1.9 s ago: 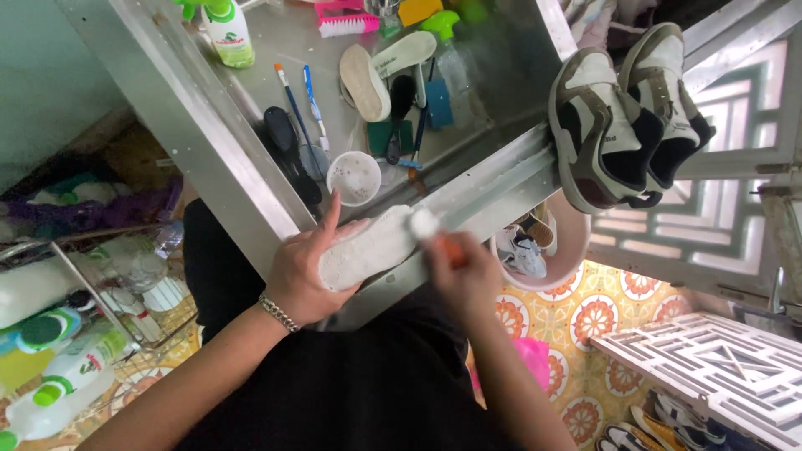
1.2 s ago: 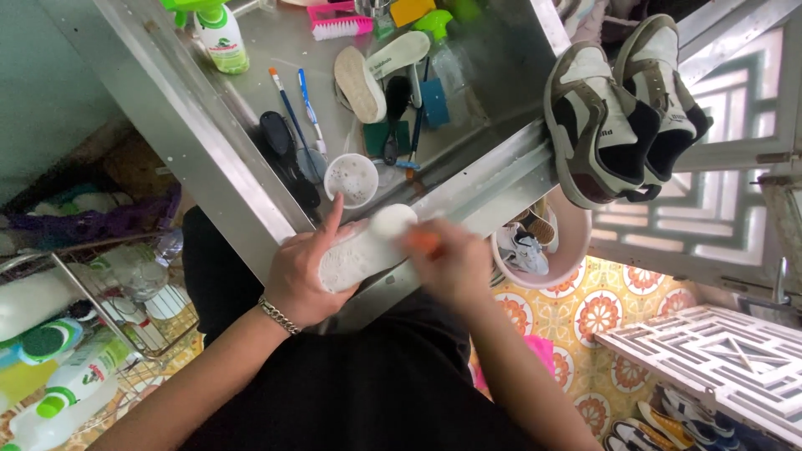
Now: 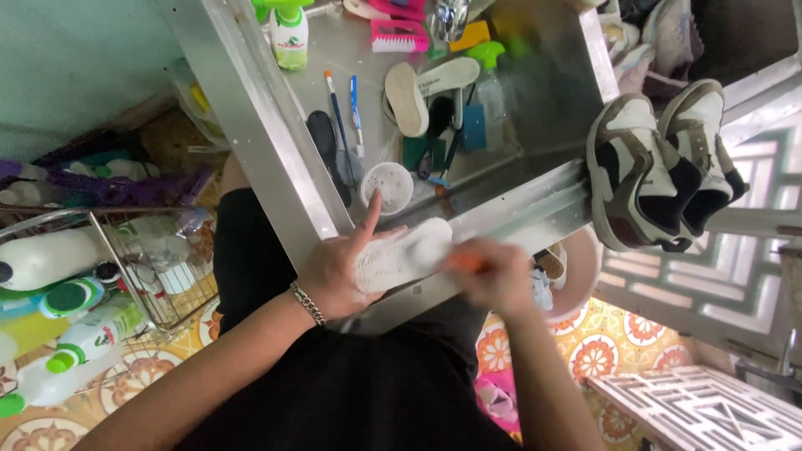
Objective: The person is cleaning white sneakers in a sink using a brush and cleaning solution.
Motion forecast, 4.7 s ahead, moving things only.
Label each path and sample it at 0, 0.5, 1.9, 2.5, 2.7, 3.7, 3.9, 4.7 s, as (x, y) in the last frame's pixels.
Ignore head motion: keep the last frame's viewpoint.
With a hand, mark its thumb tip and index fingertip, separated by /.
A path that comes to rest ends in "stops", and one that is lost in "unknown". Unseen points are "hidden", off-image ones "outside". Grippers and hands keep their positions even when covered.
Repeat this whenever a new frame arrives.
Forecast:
small white sneaker: (401, 256) (403, 256) (401, 259) (400, 258) (401, 251) (407, 255) (407, 253) (345, 216)
orange-handled scrub brush: (451, 257) (434, 274) (448, 255) (446, 252) (392, 279) (410, 286) (440, 271) (419, 273)
left hand: (388, 285)/(383, 190) (388, 284)/(393, 196) (385, 287)/(379, 185) (383, 294)/(379, 184) (390, 291)/(373, 188) (379, 287)/(383, 199) (396, 293)/(383, 231) (356, 268)/(313, 201)
right hand: (441, 267)/(451, 259) (426, 282)/(439, 279) (434, 268)/(442, 254) (435, 260)/(443, 248) (395, 280)/(403, 271) (419, 283)/(429, 275) (429, 277)/(442, 268) (400, 194)/(400, 189)

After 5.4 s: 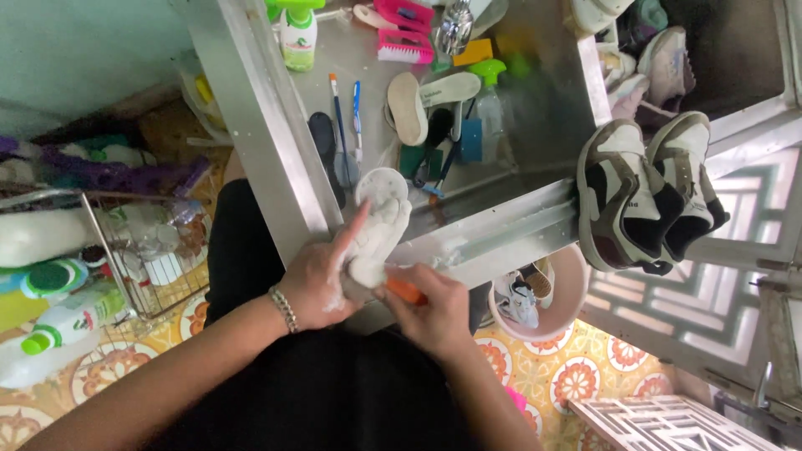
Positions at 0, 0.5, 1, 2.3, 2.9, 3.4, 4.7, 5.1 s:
small white sneaker: (378, 236) (384, 246) (388, 257) (415, 256) (417, 257) (391, 259) (388, 257) (382, 266)
orange-handled scrub brush: (388, 281) (417, 252) (482, 246) (492, 254) (475, 250) (434, 271) (415, 282) (444, 247)
left hand: (361, 299)/(365, 202) (365, 300)/(372, 205) (358, 303)/(386, 224) (376, 299)/(428, 261) (369, 277)/(434, 272) (357, 297)/(399, 292) (361, 297)/(375, 305) (370, 286)/(369, 302)
right hand: (389, 282)/(405, 287) (413, 265)/(419, 269) (481, 248)/(479, 251) (451, 266)/(464, 266) (449, 266)/(461, 261) (433, 279)/(444, 269) (419, 281)/(428, 270) (428, 264)/(434, 263)

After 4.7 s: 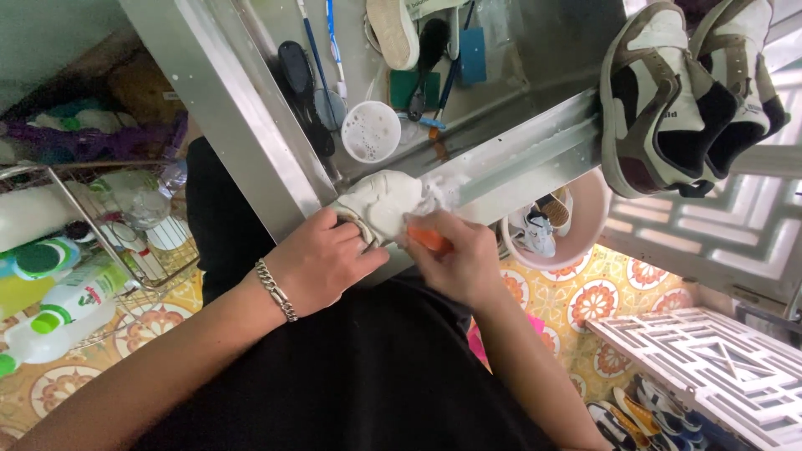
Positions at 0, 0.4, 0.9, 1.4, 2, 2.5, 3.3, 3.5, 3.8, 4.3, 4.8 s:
small white sneaker: (378, 205) (371, 217) (375, 197) (364, 205) (381, 205) (384, 199) (386, 197) (385, 200) (376, 204) (360, 195) (363, 194)
orange-handled scrub brush: (411, 231) (440, 188) (473, 205) (455, 185) (424, 230) (436, 218) (457, 214) (475, 206) (462, 214) (422, 189) (414, 177)
left hand: (354, 251)/(370, 258) (356, 243)/(358, 259) (387, 255)/(376, 209) (353, 227)/(383, 221) (356, 175)/(392, 200) (355, 183)/(352, 236) (364, 192)/(354, 243) (379, 218)/(373, 242) (405, 234)/(387, 235) (413, 216)/(378, 220) (409, 218)/(370, 222)
right hand: (415, 228)/(424, 216) (424, 209)/(431, 207) (426, 215)/(455, 237) (440, 205)/(457, 174) (417, 235)/(432, 225) (428, 233)/(439, 225) (440, 223)/(454, 224) (459, 214)/(469, 216) (452, 217)/(467, 217) (421, 197)/(429, 183) (408, 187)/(415, 170)

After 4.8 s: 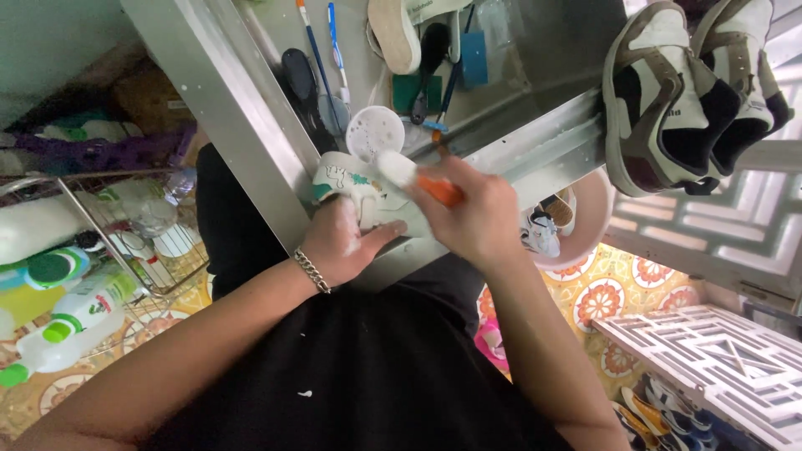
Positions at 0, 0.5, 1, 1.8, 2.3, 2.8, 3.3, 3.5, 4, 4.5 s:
small white sneaker: (368, 198) (369, 198) (373, 200) (367, 193) (371, 197) (382, 212) (398, 211) (398, 214) (401, 205) (402, 208)
orange-handled scrub brush: (420, 180) (417, 176) (419, 179) (412, 221) (466, 201) (461, 213) (439, 229) (432, 233) (462, 204) (469, 203)
left hand: (415, 221)/(376, 226) (416, 225)/(373, 231) (415, 226)/(372, 231) (418, 213)/(379, 212) (418, 250)/(405, 202) (362, 226)/(355, 245) (340, 193)/(344, 247) (348, 178)/(358, 241) (337, 178)/(407, 181) (335, 175)/(407, 211)
right hand: (414, 190)/(420, 173) (410, 185)/(421, 170) (413, 186)/(420, 168) (412, 229)/(420, 213) (449, 214)/(460, 213) (448, 222)/(465, 216) (437, 236)/(442, 221) (431, 236)/(436, 223) (442, 220)/(446, 215) (458, 211)/(468, 203)

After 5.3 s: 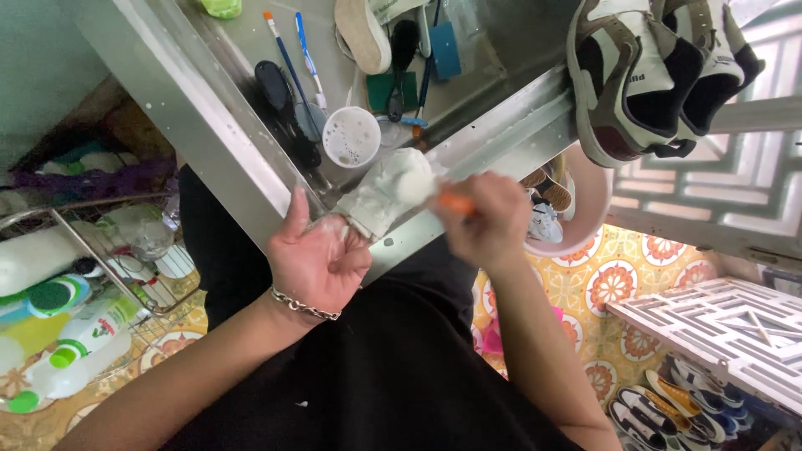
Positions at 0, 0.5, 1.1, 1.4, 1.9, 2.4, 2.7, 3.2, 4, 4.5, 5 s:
small white sneaker: (382, 195) (378, 189) (358, 191) (345, 206) (308, 212) (360, 223) (368, 223) (367, 224) (374, 212) (372, 220) (373, 220)
orange-handled scrub brush: (439, 197) (400, 217) (431, 192) (431, 117) (430, 148) (429, 181) (437, 179) (414, 209) (408, 225) (410, 207) (428, 197)
left hand: (294, 174)/(384, 178) (284, 173)/(376, 176) (266, 168)/(347, 179) (299, 166)/(336, 187) (319, 204)/(298, 202) (387, 242)/(357, 200) (395, 246)/(377, 202) (402, 247)/(388, 204) (410, 241)/(398, 192) (398, 247)/(393, 195) (405, 253)/(390, 202)
right hand: (431, 195)/(450, 193) (412, 203)/(418, 213) (434, 185)/(445, 190) (426, 131)/(439, 119) (366, 143)/(365, 140) (419, 185)/(430, 175) (425, 194)/(434, 183) (411, 211)/(422, 194) (414, 217)/(423, 208) (405, 213)/(417, 198) (413, 209)/(424, 200)

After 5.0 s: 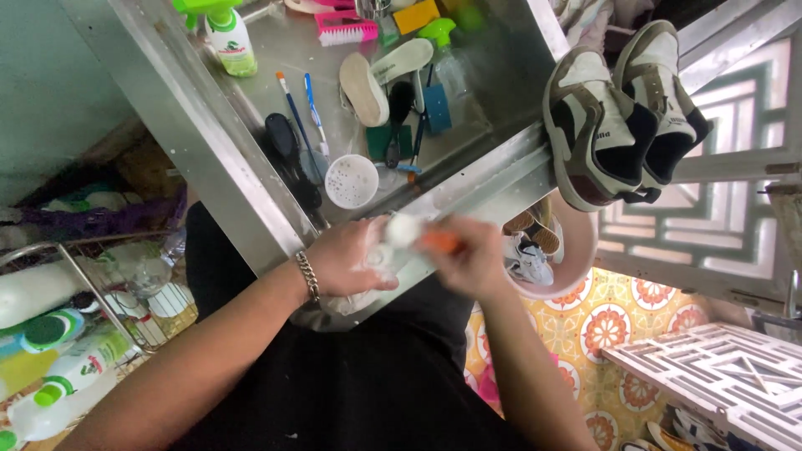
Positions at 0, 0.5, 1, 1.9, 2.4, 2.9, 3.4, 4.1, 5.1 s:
small white sneaker: (372, 259) (364, 240) (354, 238) (316, 163) (309, 137) (380, 156) (394, 176) stops
orange-handled scrub brush: (424, 237) (443, 239) (426, 222) (378, 159) (388, 184) (398, 206) (419, 211) (398, 235) (397, 225)
left hand: (402, 291)/(388, 243) (378, 267)/(361, 238) (347, 274)/(361, 255) (281, 154)/(319, 139) (275, 126)/(286, 135) (379, 151)/(376, 152) (386, 181)/(386, 179) (389, 170)/(386, 195) (378, 165)/(379, 194)
right hand: (410, 248)/(421, 240) (436, 241)/(448, 235) (420, 230)/(430, 231) (391, 183)/(389, 166) (360, 198)/(366, 187) (395, 214)/(402, 200) (411, 216)/(415, 208) (393, 234)/(399, 227) (403, 239)/(404, 218)

